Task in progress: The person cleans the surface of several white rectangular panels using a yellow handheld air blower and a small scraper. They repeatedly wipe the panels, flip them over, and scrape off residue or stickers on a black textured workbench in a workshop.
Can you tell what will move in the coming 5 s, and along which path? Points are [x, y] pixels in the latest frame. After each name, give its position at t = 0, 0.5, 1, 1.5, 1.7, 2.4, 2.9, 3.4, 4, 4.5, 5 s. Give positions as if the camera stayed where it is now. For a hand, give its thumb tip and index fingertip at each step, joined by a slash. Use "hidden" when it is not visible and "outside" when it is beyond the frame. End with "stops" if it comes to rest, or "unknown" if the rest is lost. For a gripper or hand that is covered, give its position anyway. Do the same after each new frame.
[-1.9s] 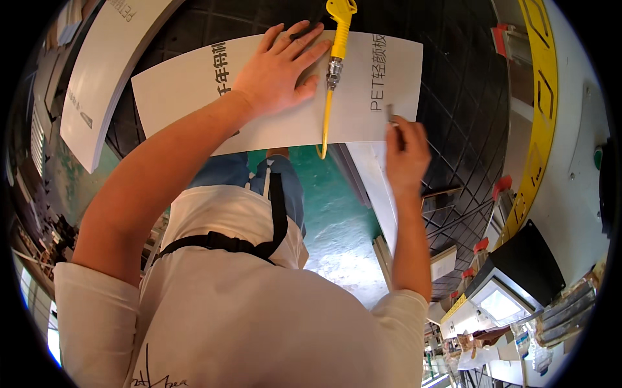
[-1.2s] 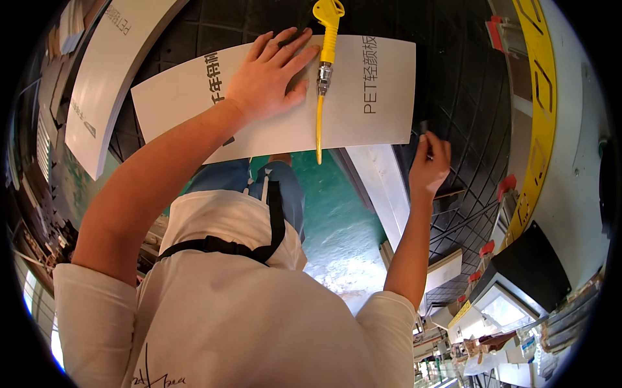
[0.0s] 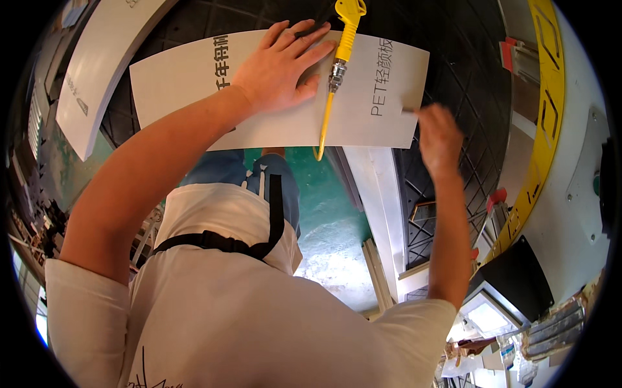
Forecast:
long white panel with printed logo and sticker: [282, 90] [282, 90] [282, 90] [282, 81] [287, 82] [288, 88] [292, 86] [298, 89] [275, 78] [286, 79] [276, 80]
yellow air blower gun: [350, 14] [348, 12] [353, 11] [135, 120] [139, 115] [135, 114] [153, 106] [151, 105] [155, 108] [173, 104] [176, 106]
small metal scraper blade: [409, 111] [401, 115] [391, 91] [332, 26] [439, 50] [436, 61] [431, 54] [457, 77] hidden hidden hidden
left hand: [310, 74]/[331, 42] [319, 72]/[331, 40] [322, 69]/[314, 41] [160, 125]/[150, 129] [168, 124]/[156, 130] [163, 125]/[155, 126] [174, 123]/[164, 131] [171, 123]/[166, 128] [173, 124]/[172, 130] [187, 122]/[186, 133] [191, 123]/[186, 139]
right hand: [424, 121]/[418, 114] [394, 122]/[400, 118] [387, 98]/[389, 93] [346, 38]/[348, 36] [434, 54]/[434, 54] [434, 65]/[439, 63] [427, 56]/[430, 51] [446, 70]/[449, 71] [325, 28]/[328, 27] [173, 55]/[175, 54] [177, 50]/[181, 45]

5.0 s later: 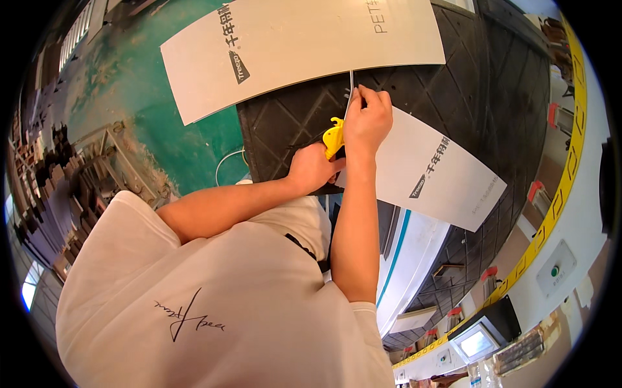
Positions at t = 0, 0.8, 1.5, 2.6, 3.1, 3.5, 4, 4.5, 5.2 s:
long white panel with printed logo and sticker: [429, 169] [431, 172] [418, 156] [427, 169] [419, 160] [417, 153] [421, 157] [420, 162] [426, 165]
yellow air blower gun: [334, 137] [331, 129] [352, 64] [419, 75] [411, 72] [407, 68] [413, 70] [415, 72] [420, 77]
small metal scraper blade: hidden [409, 135] hidden hidden [476, 223] [473, 218] [478, 222] [459, 210] [453, 207]
left hand: [348, 162]/[331, 170] [345, 157]/[331, 165] [373, 97]/[360, 85] [414, 112]/[400, 91] [407, 102]/[387, 84] [403, 97]/[379, 78] [409, 101]/[382, 79] [410, 104]/[380, 78] [413, 108]/[385, 80]
right hand: [368, 95]/[371, 91] [409, 142]/[413, 138] [356, 219]/[360, 216] [397, 222]/[402, 216] [468, 226]/[470, 226] [470, 227]/[471, 227] [476, 229]/[479, 227] [455, 220]/[458, 217] [448, 215]/[450, 213]

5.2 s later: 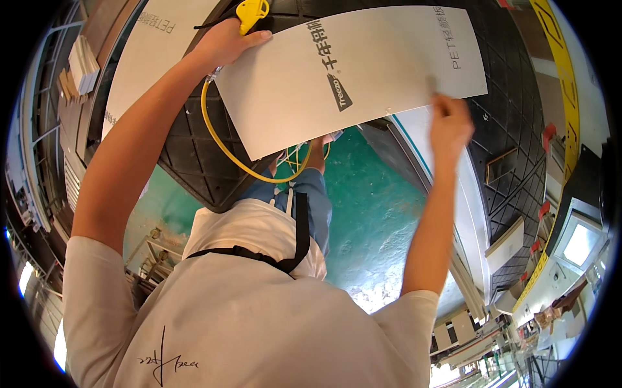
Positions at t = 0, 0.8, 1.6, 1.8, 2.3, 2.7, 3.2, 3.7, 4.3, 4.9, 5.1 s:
long white panel with printed logo and sticker: [360, 70] [363, 69] [372, 69] [372, 68] [371, 66] [375, 69] [363, 64] [392, 47] [365, 44] [365, 53] [365, 53]
yellow air blower gun: [252, 12] [251, 20] [245, 33] [247, 33] [251, 34] [255, 34] [316, 125] [224, 33] [235, 30] [193, 117] [171, 75]
small metal scraper blade: [431, 86] [404, 96] [371, 107] [270, 143] [287, 156] [300, 165] [377, 102] [405, 92] [364, 63] outside outside
left hand: [272, 37]/[237, 43] [262, 51]/[238, 46] [252, 62]/[234, 45] [253, 59]/[236, 41] [253, 59]/[235, 45] [255, 63]/[235, 50] [294, 141]/[307, 99] [226, 89]/[225, 63] [242, 51]/[233, 48] [205, 134]/[210, 124] [189, 92]/[196, 80]
right hand: [434, 101]/[436, 97] [403, 110]/[405, 106] [371, 118]/[376, 116] [284, 146]/[287, 145] [272, 152]/[275, 146] [297, 173]/[302, 168] [379, 115]/[373, 109] [415, 105]/[401, 100] [377, 73]/[377, 68] outside outside

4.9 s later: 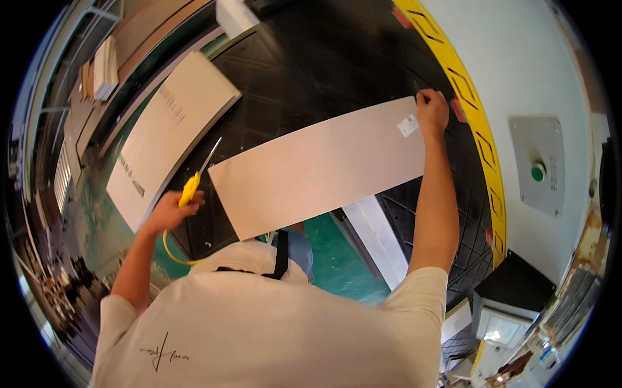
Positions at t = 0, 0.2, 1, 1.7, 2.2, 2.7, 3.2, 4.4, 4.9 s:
yellow air blower gun: [191, 188] [181, 154] [183, 173] [235, 152] [271, 146] [263, 145] [270, 143] [188, 194] [191, 234]
small metal scraper blade: [419, 86] [388, 95] [219, 163] [294, 185] [437, 101] [414, 104] [440, 196] hidden [329, 188]
left hand: [197, 205]/[202, 196] [192, 176]/[198, 162] [193, 195]/[194, 181] [241, 183]/[249, 168] [279, 180]/[273, 153] [267, 176]/[264, 154] [272, 172]/[269, 151] [214, 224]/[215, 220] [209, 254]/[211, 253]
right hand: [424, 96]/[426, 94] [417, 110]/[419, 109] [227, 164]/[223, 162] [296, 195]/[299, 188] [430, 103]/[433, 102] [425, 105]/[422, 102] [437, 197]/[437, 194] [241, 238]/[243, 234] [318, 196]/[323, 193]

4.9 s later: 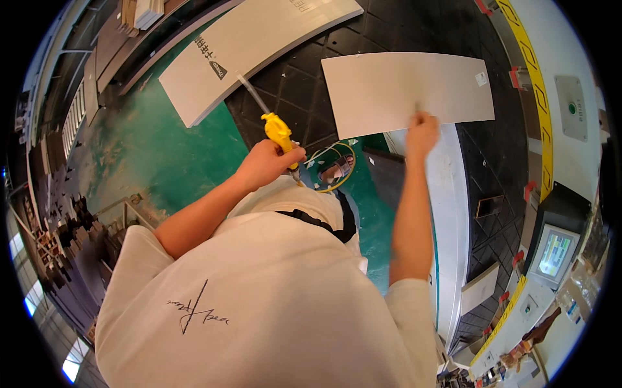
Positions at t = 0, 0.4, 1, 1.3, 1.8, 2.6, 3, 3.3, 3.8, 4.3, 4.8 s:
long white panel with printed logo and sticker: [413, 90] [413, 90] [413, 90] [413, 90] [413, 90] [413, 90] [413, 90] [413, 90] [413, 90] [402, 77] [372, 61]
yellow air blower gun: [278, 131] [308, 144] [399, 145] [407, 143] [374, 225] [433, 237] [437, 235] [422, 249] [437, 338] [430, 285] [383, 263]
small metal scraper blade: [418, 109] [391, 127] hidden hidden hidden hidden hidden hidden hidden hidden hidden
left hand: [300, 154]/[296, 158] [338, 163]/[340, 168] [416, 171]/[411, 178] [418, 171]/[407, 189] [360, 79]/[358, 69] [379, 114]/[400, 96] [351, 137]/[378, 117] [351, 146]/[375, 124] [369, 142]/[398, 120] [380, 79]/[388, 61] [373, 25]/[347, 26]
right hand: [409, 114]/[410, 115] [394, 140]/[396, 138] unknown

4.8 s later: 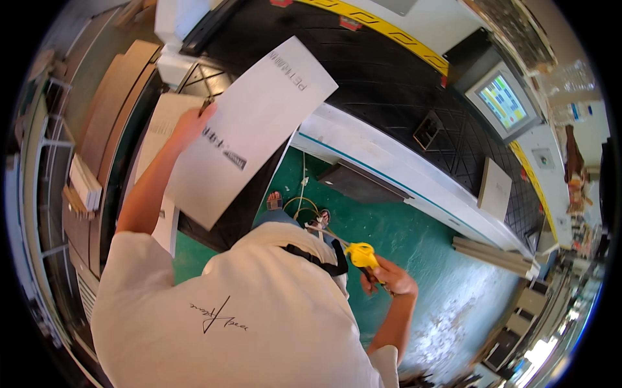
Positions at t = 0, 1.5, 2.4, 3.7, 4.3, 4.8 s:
long white panel with printed logo and sticker: [248, 124] [459, 241] [513, 232] [487, 187] stops
yellow air blower gun: [363, 256] [478, 300] [483, 265] [450, 286] [407, 246] [297, 246]
long white panel with printed logo: [160, 131] [160, 131] [160, 131] [160, 131] [160, 131] [167, 167]
small square white panel: [495, 188] [495, 188] [490, 184] [515, 220] stops
left hand: [217, 107]/[208, 120] [465, 227]/[451, 238] [495, 209]/[495, 204] [481, 226]/[480, 223] [264, 223]/[262, 218] [158, 230]/[148, 238]
right hand: [389, 250]/[376, 257] [472, 298]/[472, 295] [482, 257]/[482, 254] [442, 283]/[439, 281] [413, 250]/[397, 242] [309, 246]/[295, 252]

